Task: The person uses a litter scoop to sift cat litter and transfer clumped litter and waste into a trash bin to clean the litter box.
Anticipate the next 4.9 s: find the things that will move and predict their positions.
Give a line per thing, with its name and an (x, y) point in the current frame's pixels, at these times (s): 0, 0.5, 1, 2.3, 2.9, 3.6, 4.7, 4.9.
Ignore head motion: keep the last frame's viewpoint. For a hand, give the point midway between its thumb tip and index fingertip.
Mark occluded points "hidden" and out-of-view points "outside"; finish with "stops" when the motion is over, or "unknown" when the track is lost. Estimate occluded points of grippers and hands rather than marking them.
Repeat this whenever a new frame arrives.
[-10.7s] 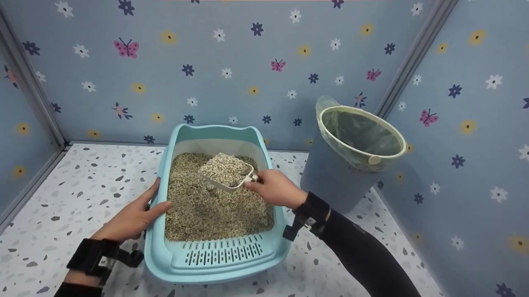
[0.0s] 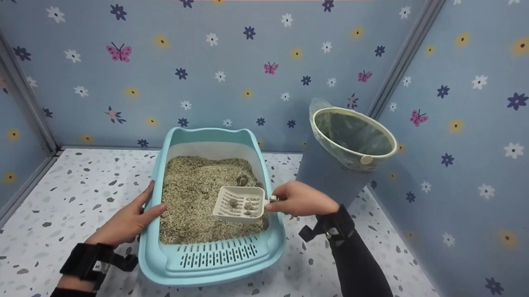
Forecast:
white slotted litter scoop: (241, 204) (230, 202) hidden (241, 181) (284, 136) (343, 121) (345, 123) (346, 126)

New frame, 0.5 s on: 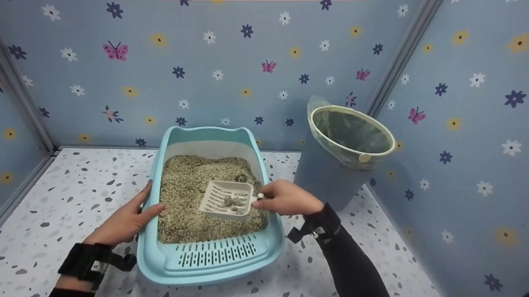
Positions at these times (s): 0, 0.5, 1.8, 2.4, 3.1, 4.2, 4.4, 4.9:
white slotted litter scoop: (228, 200) hidden (240, 180) (282, 135) (341, 119) (343, 121) (345, 124) (347, 113)

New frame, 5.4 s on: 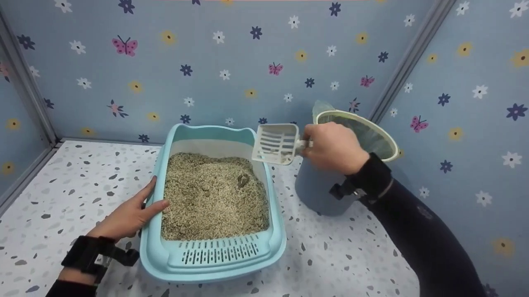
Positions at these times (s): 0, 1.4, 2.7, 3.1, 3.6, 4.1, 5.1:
white slotted litter scoop: (277, 144) hidden (239, 179) (225, 183) (213, 192) (200, 199) (185, 198)
right hand: (299, 146) (240, 158) (245, 156) (233, 172) (221, 184) (213, 190) (207, 191)

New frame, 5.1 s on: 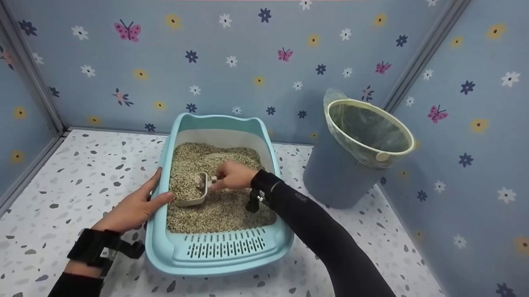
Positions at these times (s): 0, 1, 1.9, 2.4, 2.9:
white slotted litter scoop: (192, 189) (191, 192) (198, 174) (209, 157) (224, 161)
right hand: (213, 182) (212, 187) (220, 179) (229, 172) (239, 180)

